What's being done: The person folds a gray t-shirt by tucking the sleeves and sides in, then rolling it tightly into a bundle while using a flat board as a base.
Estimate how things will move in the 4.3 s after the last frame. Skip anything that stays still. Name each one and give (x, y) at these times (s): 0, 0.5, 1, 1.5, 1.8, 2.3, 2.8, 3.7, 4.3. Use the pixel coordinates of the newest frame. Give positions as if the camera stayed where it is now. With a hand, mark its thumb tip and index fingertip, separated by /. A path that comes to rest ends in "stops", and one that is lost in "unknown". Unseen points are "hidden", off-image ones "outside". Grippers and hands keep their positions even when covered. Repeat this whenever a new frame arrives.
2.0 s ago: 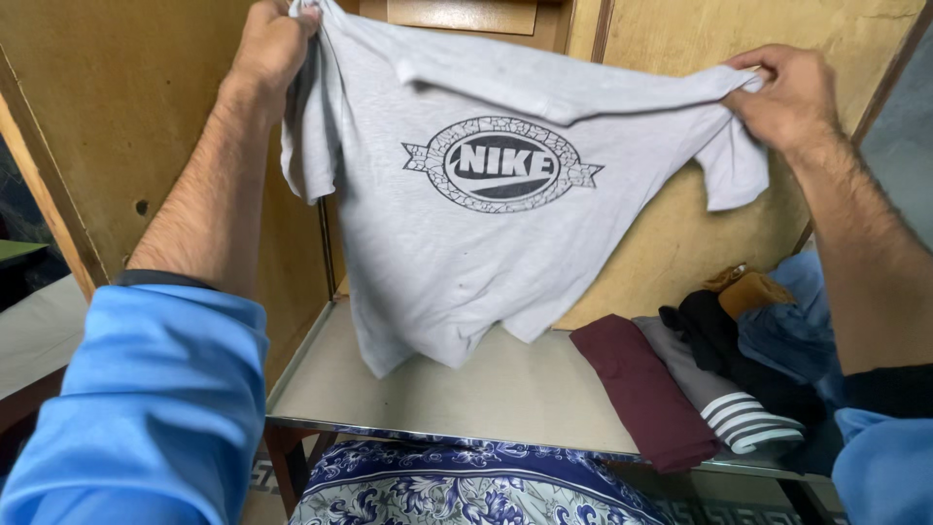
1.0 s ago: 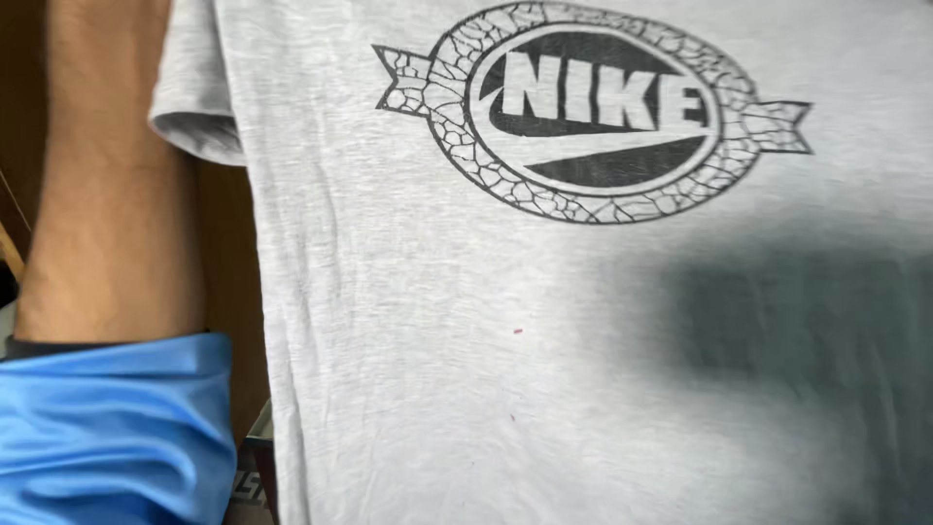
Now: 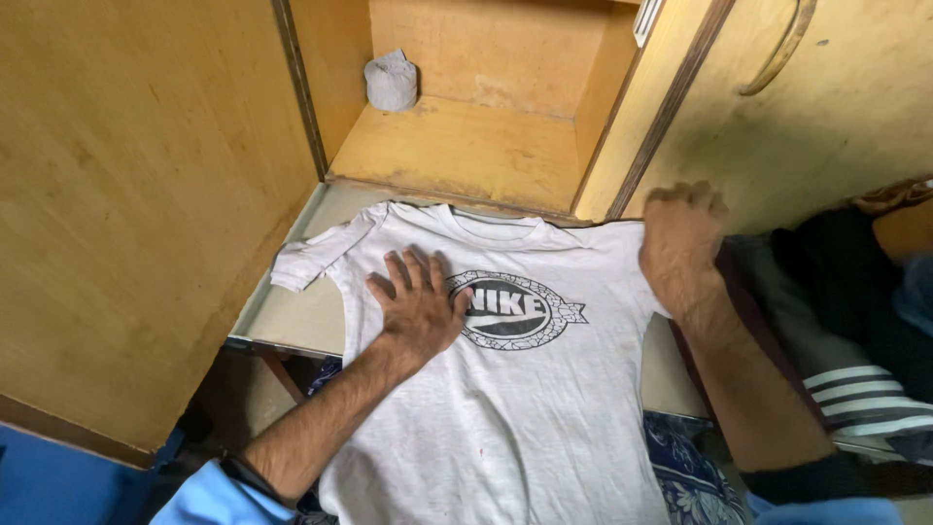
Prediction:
gray Nike t-shirt: (488, 386) (474, 391) (473, 397) (472, 399) (471, 403) (471, 402) (468, 401) (474, 397) (478, 402)
left hand: (462, 289)/(428, 256) (426, 310)/(402, 272) (474, 276)/(453, 249) (480, 287)/(464, 254) (478, 291)/(462, 258) (475, 287)/(460, 255) (589, 384)/(569, 308) (577, 318)/(548, 258) (492, 263)/(476, 237)
right hand: (642, 238)/(648, 221) (528, 319)/(550, 276) (510, 330)/(520, 292) (610, 281)/(631, 287) (644, 233)/(651, 229) (676, 228)/(689, 214) (689, 218)/(691, 202) (670, 206)/(659, 182) (555, 292)/(553, 273)

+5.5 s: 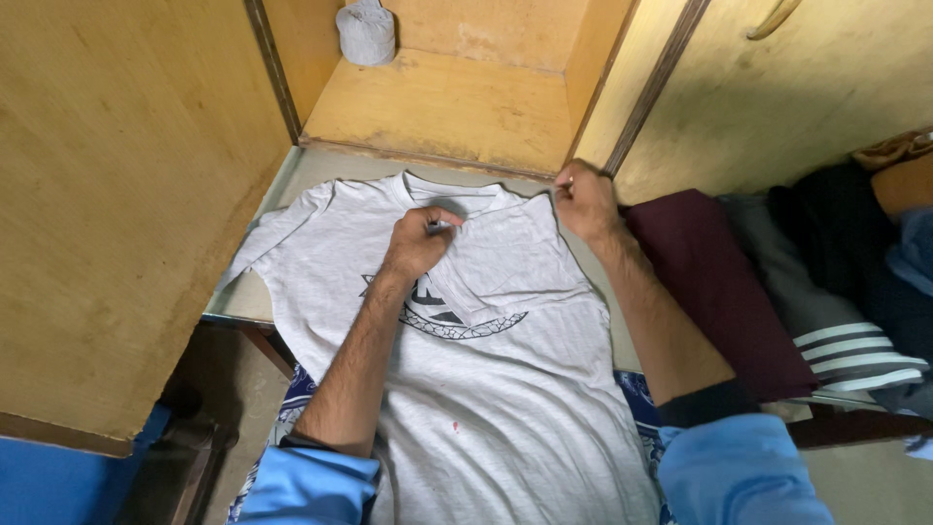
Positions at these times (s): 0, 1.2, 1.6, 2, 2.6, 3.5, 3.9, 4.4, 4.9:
left hand: (450, 233)/(457, 224) (469, 232)/(461, 218) (523, 298)/(474, 235) (540, 303)/(504, 239) (325, 229)/(321, 185) (309, 156)/(301, 151) (324, 118)/(301, 116) (476, 234)/(466, 234) (484, 245)/(472, 242)
right hand: (555, 192)/(560, 188) (584, 235)/(574, 221) (521, 255)/(527, 219) (548, 265)/(564, 226) (521, 264)/(533, 229) stops

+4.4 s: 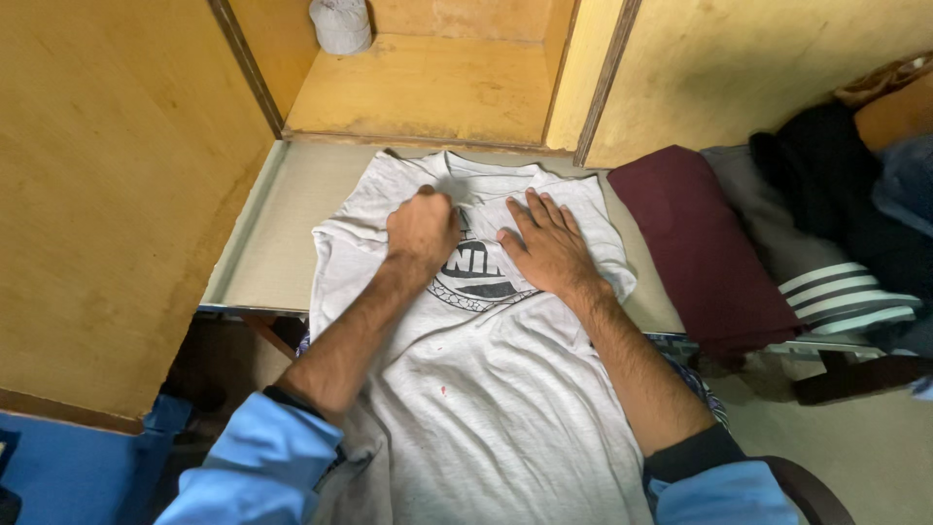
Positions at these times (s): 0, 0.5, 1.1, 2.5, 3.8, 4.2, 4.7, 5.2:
gray Nike t-shirt: (464, 347) (465, 346) (468, 346) (470, 344) (460, 275) (453, 218) (451, 235) (426, 190)
left hand: (451, 211)/(442, 213) (460, 221)/(449, 220) (355, 220)/(341, 202) (428, 178)/(427, 157) (397, 51)/(397, 36) (379, 2)/outside (389, 41)/(381, 23) (466, 113)/(461, 124)
right hand: (503, 234)/(514, 200) (504, 234)/(514, 200) (604, 226)/(611, 217) (541, 197)/(542, 182) (501, 45)/(502, 30) outside (485, 46)/(489, 30) (515, 156)/(524, 144)

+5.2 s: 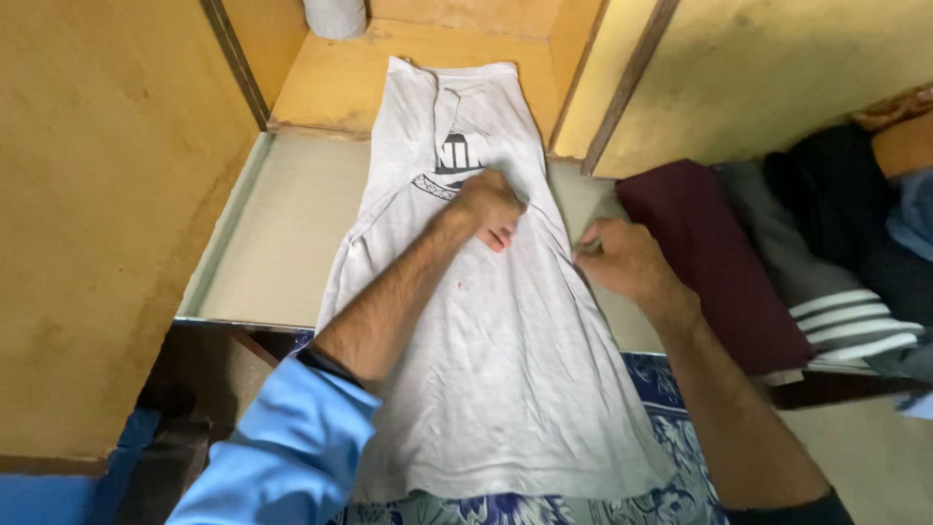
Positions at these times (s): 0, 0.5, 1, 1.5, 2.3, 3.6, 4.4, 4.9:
gray Nike t-shirt: (469, 284) (469, 311) (491, 372) (504, 416) (489, 409) (509, 401) (516, 436) (527, 450)
left hand: (520, 203)/(512, 212) (561, 278)/(543, 270) (582, 329)/(563, 305) (596, 362)/(588, 335) (481, 342)/(483, 334) outside/(438, 487) outside outside
right hand: (576, 258)/(586, 243) (597, 362)/(613, 343) outside outside (520, 429)/(513, 421) (465, 282)/(458, 267) (590, 432)/(565, 418) outside

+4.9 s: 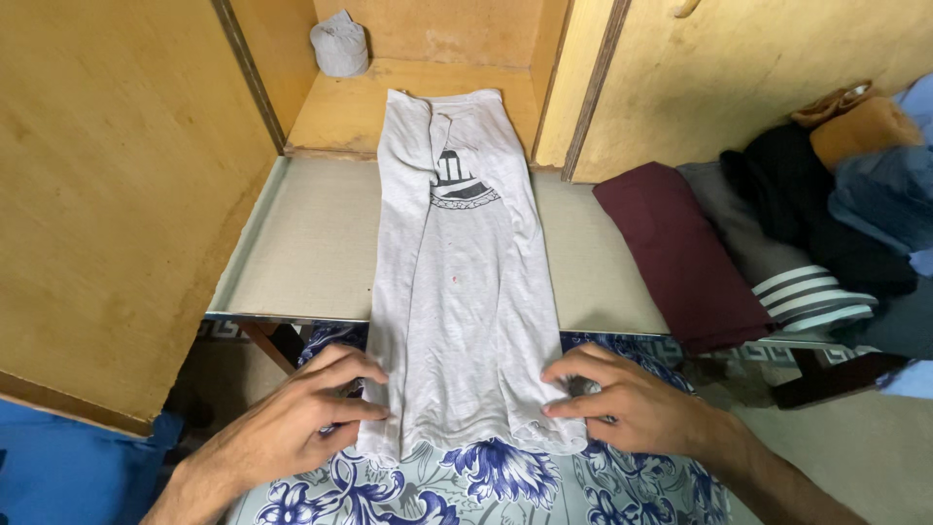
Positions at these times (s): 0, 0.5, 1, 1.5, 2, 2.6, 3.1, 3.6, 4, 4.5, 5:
gray Nike t-shirt: (461, 277) (458, 261) (457, 263) (456, 253) (454, 239) (455, 234) (455, 232) (452, 231) (448, 228) stops
left hand: (357, 434)/(384, 419) (365, 348)/(371, 353) (362, 378)/(364, 366) (358, 365)/(365, 359) (372, 299)/(375, 291) (374, 325)/(383, 291) (378, 347)/(383, 301) (374, 343)/(382, 300) stops
right hand: (586, 422)/(544, 418) (561, 342)/(561, 329) (547, 374)/(538, 359) (551, 335)/(534, 327) (534, 294)/(533, 279) (557, 307)/(541, 271) (536, 342)/(527, 305) (516, 246)/(530, 253) (508, 226)/(512, 226) (493, 196)/(497, 192) (474, 167)/(480, 163)

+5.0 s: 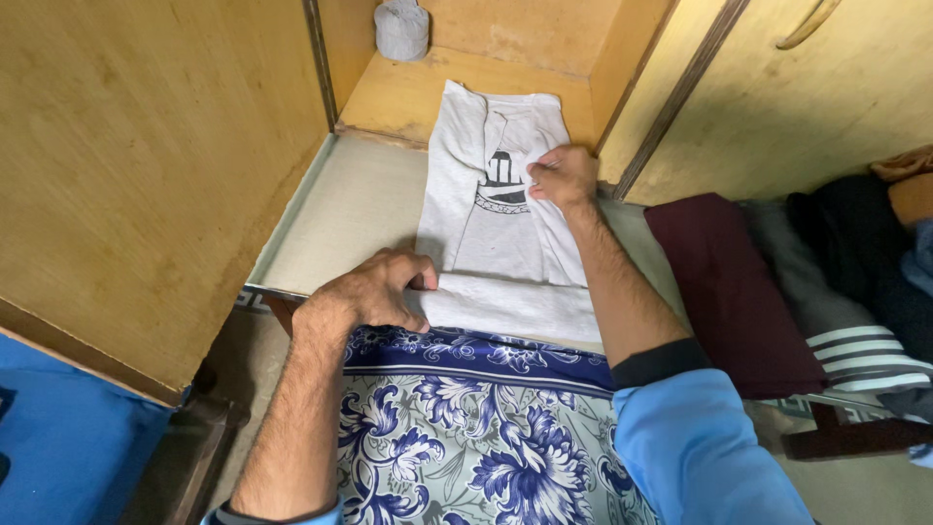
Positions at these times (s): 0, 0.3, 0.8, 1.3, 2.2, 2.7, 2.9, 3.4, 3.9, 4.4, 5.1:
gray Nike t-shirt: (500, 227) (499, 229) (499, 231) (506, 228) (503, 214) (502, 213) (503, 210) (505, 212) (505, 209) (503, 207) (503, 238)
left hand: (420, 336)/(429, 292) (419, 341)/(435, 281) (426, 321)/(439, 286) (439, 260)/(437, 259) (418, 266)/(410, 233) (410, 256)/(411, 238) (411, 256)/(414, 240) (418, 277)/(420, 234) (415, 281)/(424, 241) (425, 288)/(440, 248) (423, 263)/(435, 257)
right hand: (532, 171)/(538, 168) (557, 214)/(556, 208) (573, 364)/(560, 320) (590, 286)/(584, 280) (577, 289)/(595, 241) (586, 276)/(580, 256) (584, 275)/(575, 251) (587, 282)/(597, 257) (588, 281)/(600, 257) (572, 299)/(566, 273) (591, 277)/(586, 263)

